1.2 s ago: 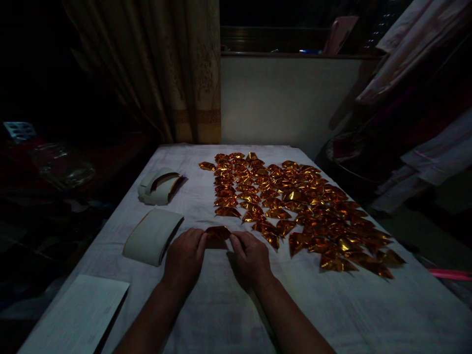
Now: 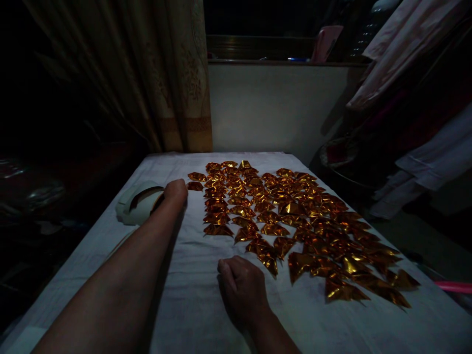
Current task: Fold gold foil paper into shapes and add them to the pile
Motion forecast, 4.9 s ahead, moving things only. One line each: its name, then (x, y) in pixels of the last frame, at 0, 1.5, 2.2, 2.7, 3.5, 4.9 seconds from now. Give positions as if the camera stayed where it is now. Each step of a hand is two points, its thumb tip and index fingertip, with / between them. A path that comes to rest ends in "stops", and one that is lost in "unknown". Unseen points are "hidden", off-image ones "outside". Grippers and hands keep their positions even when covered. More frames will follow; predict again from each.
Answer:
gold foil sheet with white back: hidden hidden (136, 258) (129, 268) (129, 269) (209, 267)
right hand: (223, 260)/(222, 279) (223, 262)/(220, 275) (222, 263)/(220, 277) (222, 263)/(220, 275) (222, 264)/(221, 275) (228, 267)/(217, 265)

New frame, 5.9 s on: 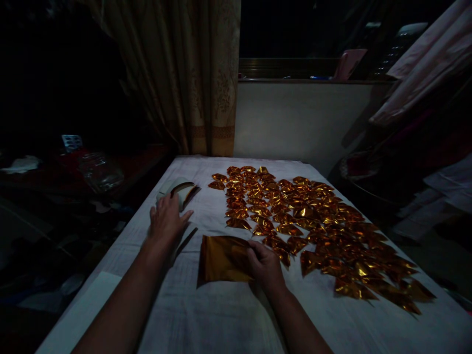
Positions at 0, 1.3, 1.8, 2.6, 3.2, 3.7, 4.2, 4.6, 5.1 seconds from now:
gold foil sheet with white back: (226, 260) (226, 260) (228, 257) (244, 266) (236, 266) (227, 259) (239, 267) (235, 273) (230, 281)
left hand: (189, 211)/(179, 195) (181, 209)/(183, 191) (188, 203)/(184, 187) (219, 257)/(219, 249) (211, 257)/(211, 255) (199, 255)/(194, 250) (228, 291)/(232, 283) (223, 302)/(230, 291) (219, 281)/(222, 281)
right hand: (249, 248)/(241, 246) (248, 249)/(241, 244) (250, 246)/(243, 244) (266, 270)/(257, 266) (265, 271)/(256, 265) (270, 271)/(270, 249) (259, 286)/(247, 269) (250, 298)/(235, 282) (245, 278)/(242, 276)

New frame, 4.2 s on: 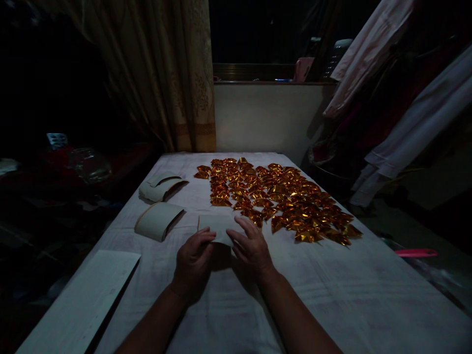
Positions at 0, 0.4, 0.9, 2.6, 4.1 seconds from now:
gold foil sheet with white back: (220, 229) (218, 236) (214, 243) (218, 227) (218, 223)
left hand: (211, 244)/(214, 240) (208, 255)/(214, 247) (204, 241)/(208, 244) (210, 216)/(209, 221) (212, 215)/(210, 212)
right hand: (237, 243)/(226, 230) (231, 255)/(218, 244) (226, 240)/(224, 240) (227, 217)/(227, 223) (227, 213)/(227, 217)

